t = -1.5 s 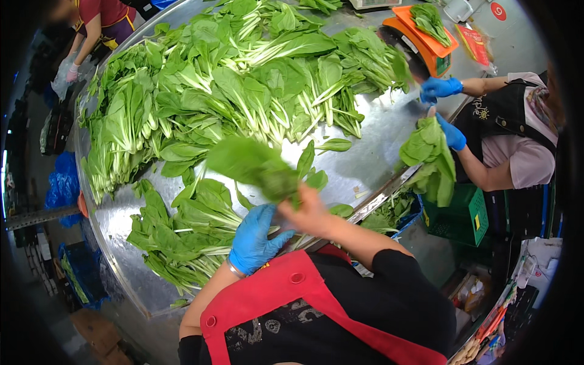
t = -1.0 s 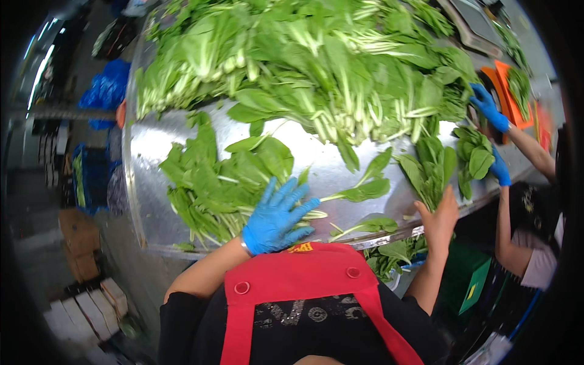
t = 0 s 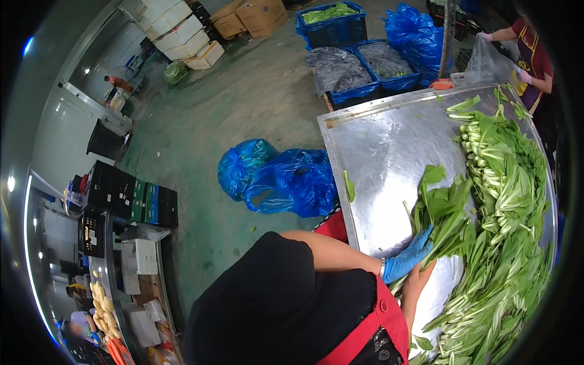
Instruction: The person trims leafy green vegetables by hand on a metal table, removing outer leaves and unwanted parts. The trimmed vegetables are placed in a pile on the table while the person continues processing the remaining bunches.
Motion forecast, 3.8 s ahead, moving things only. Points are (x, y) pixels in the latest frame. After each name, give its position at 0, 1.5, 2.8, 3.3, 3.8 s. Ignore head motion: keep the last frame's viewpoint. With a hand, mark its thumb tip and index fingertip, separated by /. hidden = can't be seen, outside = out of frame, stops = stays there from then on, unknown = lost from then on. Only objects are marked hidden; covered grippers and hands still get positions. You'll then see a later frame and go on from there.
heap of loose green leaves: (441, 222) (434, 258) (324, 356) outside outside
left hand: (429, 248)/(428, 227) (434, 266)/(440, 255) (415, 311)/(414, 313) (456, 251)/(458, 250) (464, 115)/(447, 100)
right hand: (415, 257)/(431, 247) (419, 275)/(435, 267) outside (431, 309)/(434, 305) (485, 244)/(485, 237)

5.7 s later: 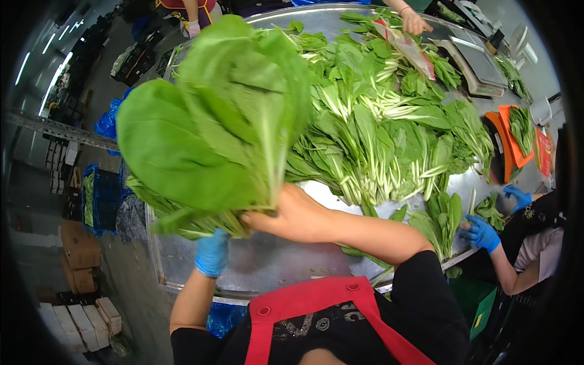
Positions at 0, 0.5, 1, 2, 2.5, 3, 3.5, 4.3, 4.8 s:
large bundle of untrimmed greens: (214, 137) (299, 199) (323, 169) (304, 184) stops
bok choy plant with long leaves: hidden hidden hidden (352, 172) (329, 199) (321, 209) (330, 208) (352, 223) (358, 218)
left hand: (224, 221)/(226, 205) (269, 254)/(251, 238) (338, 210)/(327, 195) (273, 251)/(258, 230) (331, 244)/(330, 237) (327, 242)/(327, 244) (336, 249)/(330, 241) (68, 233)/(62, 240) (62, 216)/(55, 217)
right hand: (252, 216)/(245, 196) (347, 223)/(366, 203) (349, 206)/(362, 171) (367, 202)/(363, 196) (350, 231)/(343, 234) (334, 247)/(336, 239) (341, 247)/(341, 235) (332, 257)/(333, 250) (335, 253)/(333, 240)

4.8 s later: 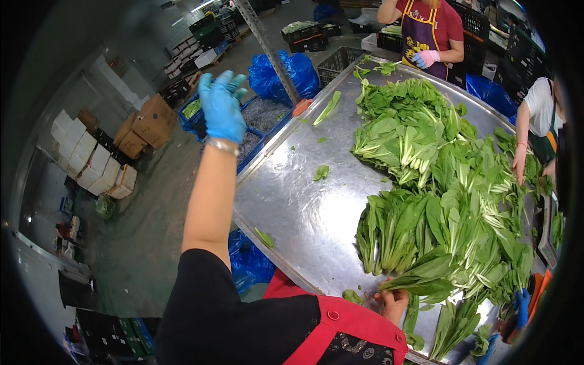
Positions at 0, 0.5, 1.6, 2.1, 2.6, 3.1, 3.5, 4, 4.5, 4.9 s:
bok choy plant with long leaves: (422, 276) (427, 264) (394, 240) (404, 247) (393, 236) (408, 272) (403, 259) (406, 250) (404, 253) (404, 260)
left hand: (233, 75)/(217, 71) (397, 286)/(406, 273) (381, 280)/(387, 255) (352, 220)/(355, 220) (359, 259)/(362, 252) (369, 277)/(374, 263) (368, 280)/(373, 266) (373, 278)/(376, 270) (383, 280)/(383, 276) (386, 281)/(388, 281)
right hand: (385, 289)/(391, 280) (388, 296)/(389, 281) (380, 286)/(389, 275) (381, 283)/(382, 275) (371, 278)/(374, 271) (375, 287)/(378, 281) (373, 287)/(376, 283) (380, 290)/(386, 286) (381, 296)/(384, 293) (395, 287)/(395, 282)

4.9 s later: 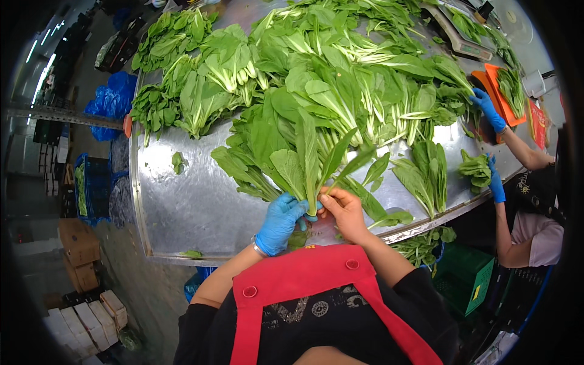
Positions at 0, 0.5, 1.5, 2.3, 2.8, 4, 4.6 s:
bok choy plant with long leaves: (306, 169) (286, 168) (322, 168) (295, 174) (302, 159) (295, 182) (292, 183)
left hand: (307, 202)/(311, 199) (300, 203)/(307, 198) (323, 205)/(325, 201) (318, 205)/(320, 199) (313, 201)/(310, 191) (308, 212)/(307, 206) (307, 214)/(310, 210)
right hand: (322, 199)/(318, 193) (331, 204)/(326, 203) (337, 205)/(339, 202) (326, 207)/(329, 198) (324, 204)/(325, 198) (319, 214)/(319, 207) (322, 217)/(322, 211)

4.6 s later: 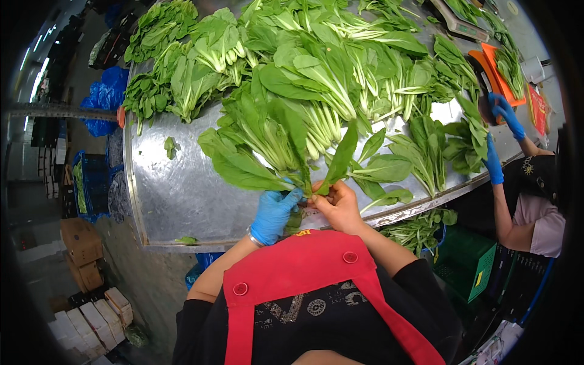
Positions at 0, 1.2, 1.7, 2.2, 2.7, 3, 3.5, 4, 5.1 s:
bok choy plant with long leaves: (283, 160) (359, 199) stops
bok choy plant with rounded leaves: hidden (247, 160) (262, 154) (242, 156) (231, 164) (221, 176) (218, 172) (243, 178) (223, 183)
left hand: (300, 192)/(303, 189) (261, 194)/(262, 186) (268, 198)/(270, 190) (269, 195)/(271, 181) (254, 188)/(257, 178) (245, 191)/(250, 181) (244, 204)/(241, 189) (266, 201)/(265, 194) (247, 206)/(251, 199)
right hand: (316, 196)/(317, 190) (273, 189)/(273, 196) (285, 185)/(277, 188) (281, 181)/(278, 188) (271, 196)/(267, 190) (271, 204)/(271, 202) (257, 202)/(257, 188) (270, 193)/(269, 189) (267, 202)/(266, 189)

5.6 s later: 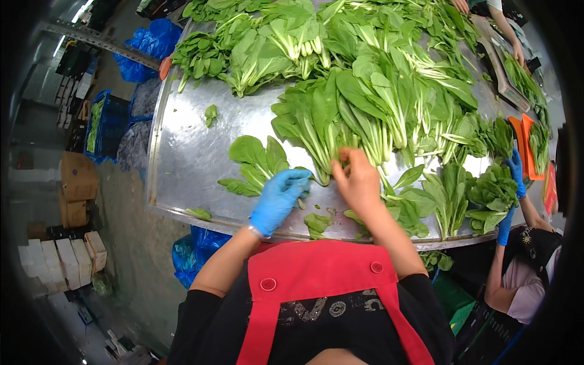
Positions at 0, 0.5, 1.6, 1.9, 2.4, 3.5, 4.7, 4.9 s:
bok choy plant with broad leaves: (312, 141) (327, 115) (323, 140) (325, 145) (324, 152) (281, 159) (272, 161) (277, 159)
left hand: (307, 178)/(307, 175) (336, 141)/(327, 144) (312, 183)/(313, 171) (308, 183)/(311, 172) (305, 187)/(307, 172) (307, 183)/(310, 178) (295, 194)/(299, 188) (300, 192)/(302, 185)
right hand: (335, 170)/(340, 152) (349, 156)/(350, 142) (321, 181)/(322, 175) (323, 183)/(322, 173) (322, 186)/(320, 178) (318, 192)/(320, 183) (300, 181)/(303, 182) (309, 178)/(307, 179)

